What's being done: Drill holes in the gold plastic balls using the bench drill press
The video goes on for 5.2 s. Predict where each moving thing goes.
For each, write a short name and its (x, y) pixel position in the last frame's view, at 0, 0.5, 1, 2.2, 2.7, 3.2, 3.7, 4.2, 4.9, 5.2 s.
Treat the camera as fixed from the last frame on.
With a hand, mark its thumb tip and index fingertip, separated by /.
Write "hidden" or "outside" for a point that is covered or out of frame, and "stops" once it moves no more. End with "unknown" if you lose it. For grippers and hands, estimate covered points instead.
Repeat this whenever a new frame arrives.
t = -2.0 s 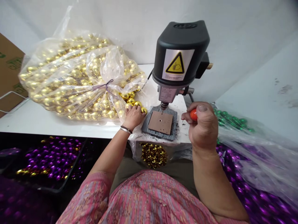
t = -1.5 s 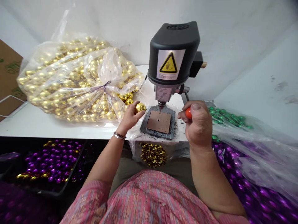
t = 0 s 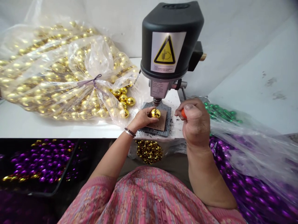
drill press lever with red knob: (184, 113) (179, 116) (201, 88) (199, 92) (197, 95) (196, 96) (196, 96) (187, 111) (178, 115) (176, 117)
gold plastic ball: (131, 101) (131, 101) (131, 101) (137, 102) (146, 120) (147, 112) (152, 113) (154, 114) stops
left hand: (157, 119)/(156, 108) (157, 119)/(158, 110) (155, 124)/(154, 111) (139, 107)/(137, 99) (148, 127)/(143, 114) (151, 114)/(148, 109) (155, 118)/(152, 110) (156, 119)/(153, 109) stops
right hand: (185, 104)/(178, 111) (180, 112)/(175, 114) (215, 68)/(202, 88) (212, 77)/(190, 94) (208, 81)/(188, 97) (212, 81)/(186, 100) (211, 82)/(188, 101) (189, 101)/(178, 108) (181, 108)/(174, 112) (180, 109)/(173, 113)

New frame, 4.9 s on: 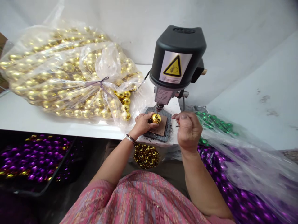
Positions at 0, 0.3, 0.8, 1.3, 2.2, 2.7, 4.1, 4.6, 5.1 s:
drill press lever with red knob: (179, 121) (177, 123) (198, 104) (194, 109) (193, 111) (192, 113) (185, 119) (180, 122) (196, 107)
gold plastic ball: (156, 119) (156, 119) (152, 138) hidden hidden hidden hidden hidden hidden
gold plastic ball: (126, 116) (126, 116) (126, 116) (126, 117) (147, 125) (149, 125) (157, 118) (157, 118) (154, 121)
left hand: (157, 125)/(156, 114) (157, 125)/(156, 114) (151, 140)/(153, 126) (127, 114)/(124, 115) (147, 132)/(148, 116) (152, 132)/(147, 119) (158, 123)/(157, 114) (158, 123)/(156, 113) (156, 127)/(155, 117)
right hand: (182, 114)/(175, 118) (181, 116)/(175, 119) (206, 88)/(194, 103) (200, 95)/(189, 106) (199, 99)/(186, 109) (198, 103)/(185, 110) (188, 109)/(180, 116) (181, 117)/(175, 119) (204, 93)/(188, 105)

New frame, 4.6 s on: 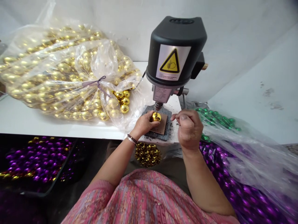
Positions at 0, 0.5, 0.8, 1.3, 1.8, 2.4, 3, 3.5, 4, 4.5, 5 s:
drill press lever with red knob: (180, 121) (196, 105) (196, 106) (194, 108) (192, 110) (204, 88) (193, 109) (181, 119) (175, 121) (194, 110) (192, 112)
gold plastic ball: (156, 117) (153, 121) (144, 145) hidden hidden hidden hidden hidden hidden hidden hidden
gold plastic ball: (124, 109) (124, 109) (124, 109) (127, 109) (142, 117) (151, 116) (156, 117) (156, 117) (155, 117) (150, 130) hidden
left hand: (158, 122)/(155, 112) (156, 126)/(154, 116) (145, 138)/(148, 127) (128, 112)/(126, 106) (143, 117)/(143, 110) (153, 118)/(149, 113) (157, 122)/(155, 112) (157, 122)/(156, 113) (157, 122)/(156, 114) (152, 136)/(153, 125) (125, 102)/(123, 100)
right hand: (181, 116)/(175, 118) (204, 90)/(187, 103) (202, 93)/(189, 104) (200, 97)/(187, 106) (201, 99)/(185, 108) (218, 65)/(198, 86) (195, 98)/(184, 109) (184, 108)/(177, 117) (178, 116)/(171, 117) (200, 91)/(187, 105) (197, 98)/(184, 109)

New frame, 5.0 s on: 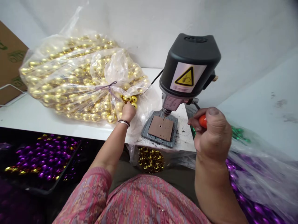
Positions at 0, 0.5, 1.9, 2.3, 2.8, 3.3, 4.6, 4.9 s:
drill press lever with red knob: (203, 121) (201, 123) (222, 98) (211, 110) (202, 120) (189, 127) (208, 114) (206, 113)
gold plastic ball: (133, 105) (140, 108) (161, 122) (163, 122) (163, 123) (163, 123) hidden hidden
left hand: (132, 106)/(131, 104) (144, 110)/(142, 107) (162, 125)/(161, 118) (163, 128)/(163, 116) (164, 129)/(163, 118) (164, 129)/(163, 118) (131, 100)/(132, 98) (131, 101)/(129, 97)
right hand: (209, 108)/(195, 118) (207, 112)/(193, 121) (254, 63)/(214, 103) (217, 94)/(201, 110) (204, 109)/(196, 119) (191, 122)/(185, 125) (208, 112)/(197, 113) (208, 111)/(197, 114)

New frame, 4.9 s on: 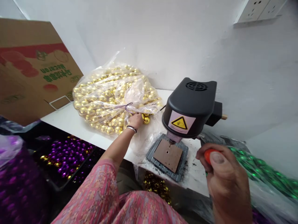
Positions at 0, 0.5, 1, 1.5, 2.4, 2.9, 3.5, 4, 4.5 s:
drill press lever with red knob: (210, 156) (210, 156) (208, 155) (209, 156) (206, 163) (195, 168) (191, 167) (208, 164) (206, 165)
gold plastic ball: hidden (142, 146) (150, 151) (163, 145) (169, 148) (170, 148) (171, 148) (158, 177) hidden
gold plastic ball: hidden (147, 127) (147, 127) (147, 127) (147, 127) (147, 127) (147, 127) (147, 127) (152, 133)
left hand: (143, 120)/(142, 115) (141, 155)/(145, 139) (151, 155)/(151, 144) (164, 150)/(164, 141) (171, 156)/(172, 141) (171, 156)/(173, 142) (171, 156)/(173, 145) (159, 171)/(166, 156) unknown
right hand: (211, 154)/(201, 153) (213, 149)/(204, 152) (215, 147)/(204, 151) (215, 151)/(201, 150) (209, 151)/(199, 160) (198, 161)/(191, 162) (197, 162)/(189, 161) (215, 151)/(204, 159) (214, 155)/(200, 158)

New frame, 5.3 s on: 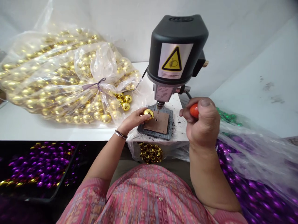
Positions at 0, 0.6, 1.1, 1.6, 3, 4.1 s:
drill press lever with red knob: (194, 110) (194, 111) (188, 116) (184, 119) (197, 108) (207, 85)
gold plastic ball: (148, 114) (156, 116) (158, 117) (158, 117) hidden hidden
gold plastic ball: (126, 106) (126, 106) (126, 106) (126, 106) (130, 99) (153, 116)
left hand: (151, 116)/(151, 111) (158, 120)/(157, 112) (160, 123)/(159, 112) (160, 123)/(159, 114) (130, 102)/(129, 97) (155, 117)/(154, 115)
right hand: (202, 99)/(187, 108) (201, 101)/(185, 108) (188, 109)/(182, 115) (185, 114)/(179, 115) (203, 97)/(190, 106) (220, 63)/(198, 87)

